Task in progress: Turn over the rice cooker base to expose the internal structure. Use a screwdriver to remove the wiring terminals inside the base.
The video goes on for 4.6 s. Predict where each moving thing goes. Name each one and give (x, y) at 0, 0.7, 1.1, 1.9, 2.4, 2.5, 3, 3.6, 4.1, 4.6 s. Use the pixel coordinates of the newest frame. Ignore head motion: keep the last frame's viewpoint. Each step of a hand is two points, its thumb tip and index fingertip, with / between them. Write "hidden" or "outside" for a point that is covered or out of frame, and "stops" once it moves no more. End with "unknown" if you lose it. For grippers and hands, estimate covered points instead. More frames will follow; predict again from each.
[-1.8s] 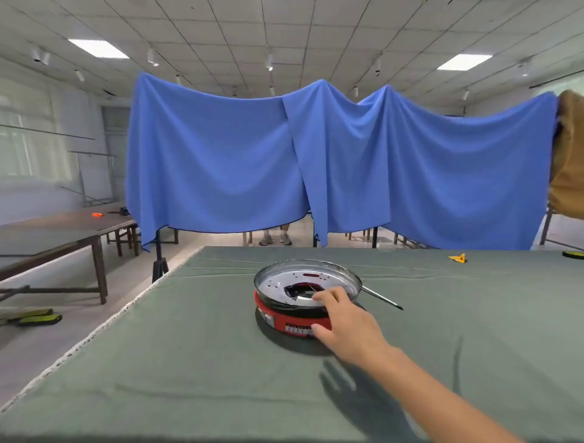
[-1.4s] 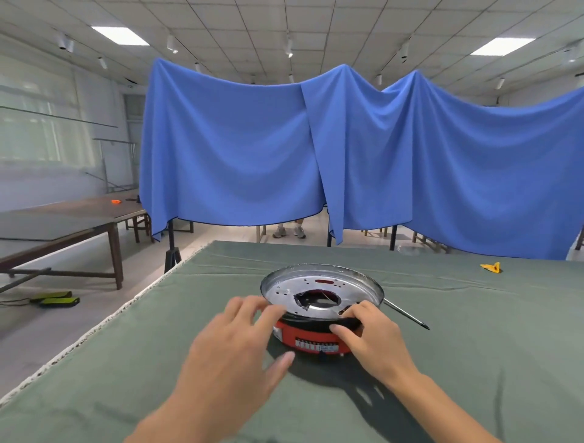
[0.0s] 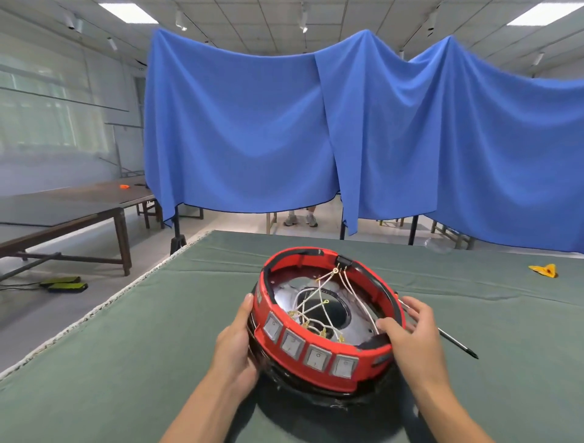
red round rice cooker base: (324, 324) (325, 320) (323, 302) (322, 299) (326, 296) (326, 297) (313, 328) (321, 336) (325, 336) (326, 336)
black and orange screwdriver: (442, 332) (442, 332) (390, 293) (414, 205) (415, 225) (408, 229) (429, 230) (416, 236) stops
left hand: (258, 295)/(275, 303) (310, 312)/(280, 291) (310, 291)/(300, 297) (312, 299)/(302, 291) (307, 288)/(276, 263) (311, 292)/(270, 267) (255, 298)/(278, 266) (284, 287)/(294, 276) (303, 286)/(314, 267) (300, 291)/(315, 265)
right hand: (376, 319)/(395, 296) (379, 300)/(389, 295) (395, 291)/(398, 282) (405, 214)/(412, 211) (374, 223)/(383, 227) (372, 230)/(380, 230) (394, 220)/(396, 224) (380, 233)/(378, 236) (384, 237)/(380, 248) (380, 239)/(378, 249)

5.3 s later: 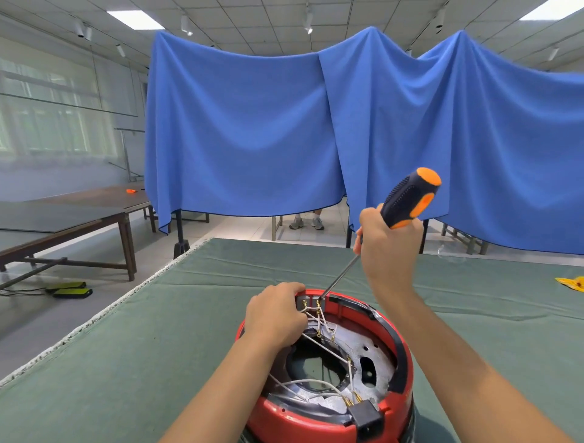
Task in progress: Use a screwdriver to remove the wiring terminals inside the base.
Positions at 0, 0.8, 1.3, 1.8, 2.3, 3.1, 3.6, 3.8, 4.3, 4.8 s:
red round rice cooker base: (327, 367) (329, 364) (331, 362) (330, 365) (331, 365) (331, 369) (334, 367) (333, 369) (334, 365) (335, 359)
black and orange screwdriver: (397, 212) (397, 215) (410, 201) (424, 204) (410, 204) (432, 211) (410, 200) (396, 190) (375, 184) (388, 183)
left hand: (296, 311)/(307, 279) (306, 310)/(304, 275) (305, 302)/(302, 280) (307, 302)/(304, 276) (305, 302)/(304, 281) (306, 301)/(306, 277) (311, 303)/(309, 273) stops
right hand: (364, 215)/(368, 232) (359, 218)/(373, 234) (375, 206)/(389, 218) (389, 207)/(401, 223) (373, 208)/(391, 221) (396, 218)/(408, 228) (373, 206)/(394, 221) (362, 200)/(384, 210) (354, 201)/(360, 200) (360, 199)/(373, 205)

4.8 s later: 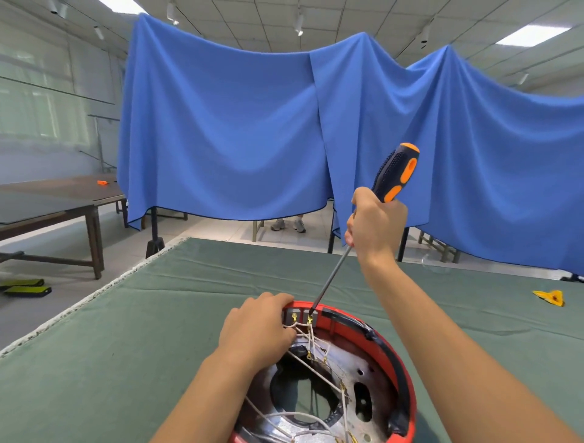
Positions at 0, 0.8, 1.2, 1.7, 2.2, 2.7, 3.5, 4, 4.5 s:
red round rice cooker base: (321, 379) (324, 380) (324, 375) (325, 374) (325, 377) (321, 380) (301, 405) (304, 403) (304, 412)
black and orange screwdriver: (387, 187) (355, 199) (382, 202) (402, 204) (386, 225) (417, 209) (394, 193) (388, 202) (390, 200)
left hand: (294, 318)/(296, 290) (293, 316)/(296, 289) (294, 318)/(296, 289) (296, 318)/(296, 287) (297, 320)/(296, 284) (286, 316)/(285, 284) (280, 330)/(283, 307) (275, 317)/(283, 296) (278, 323)/(285, 298)
right hand: (355, 203)/(370, 211) (341, 211)/(342, 215) (357, 214)/(362, 220) (374, 212)/(377, 220) (361, 233)/(365, 235) (381, 215)/(389, 225) (352, 197)/(371, 220) (347, 206)/(362, 229) (351, 207)/(369, 226)

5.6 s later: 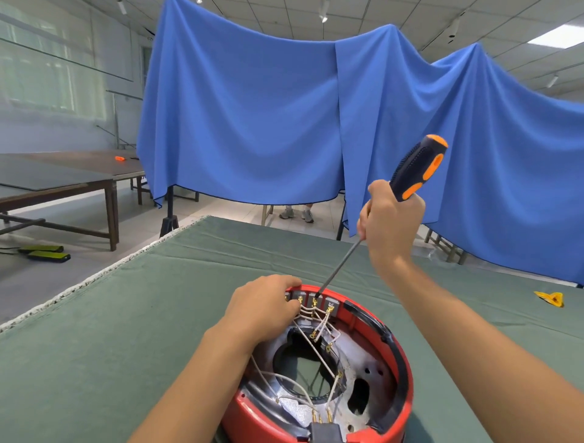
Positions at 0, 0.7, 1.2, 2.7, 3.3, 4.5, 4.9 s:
black and orange screwdriver: (406, 183) (366, 177) (384, 175) (443, 217) (403, 193) (428, 183) (422, 187)
right hand: (370, 191)/(389, 203) (348, 193)/(353, 195) (358, 190)/(373, 195) (406, 219)/(411, 230) (379, 202)/(382, 210) (391, 190)/(403, 202) (387, 194)/(400, 208)

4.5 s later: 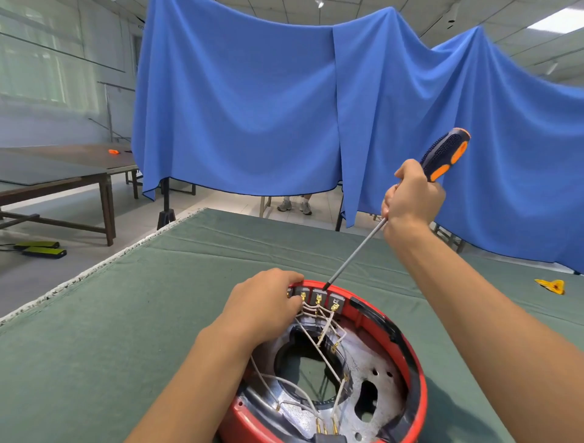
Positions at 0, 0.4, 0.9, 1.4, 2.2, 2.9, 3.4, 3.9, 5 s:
black and orange screwdriver: (433, 167) (428, 172) (401, 179) (426, 166) (424, 175) (431, 177) (428, 178) (415, 181) (387, 158)
right hand: (395, 176)/(407, 188) (391, 180)/(405, 194) (374, 191)/(383, 201) (389, 175)/(402, 187) (389, 184)/(400, 196) (392, 186)/(403, 197) (390, 185)/(401, 197) (383, 190)/(392, 198) (360, 171)/(376, 183)

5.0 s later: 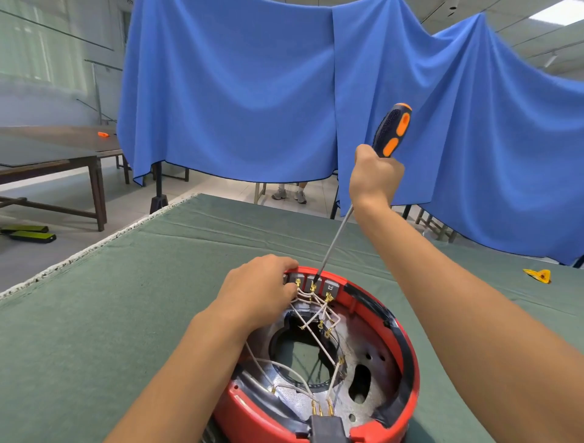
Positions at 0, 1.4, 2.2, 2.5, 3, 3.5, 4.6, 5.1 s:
black and orange screwdriver: (386, 143) (380, 169) (392, 145) (408, 144) (407, 151) (397, 148) (365, 152) (382, 141)
left hand: (295, 275)/(301, 252) (282, 270)/(301, 256) (277, 270)/(288, 265) (279, 274)/(291, 260) (279, 286)/(300, 256) (287, 294)/(299, 253) (282, 293)/(294, 253) (272, 281)/(298, 264)
right hand: (359, 157)/(375, 169) (356, 182)/(362, 182) (359, 160)/(377, 166) (368, 157)/(389, 168) (365, 155)/(374, 170) (355, 152)/(363, 174) (345, 162)/(350, 172) (348, 152)/(368, 167)

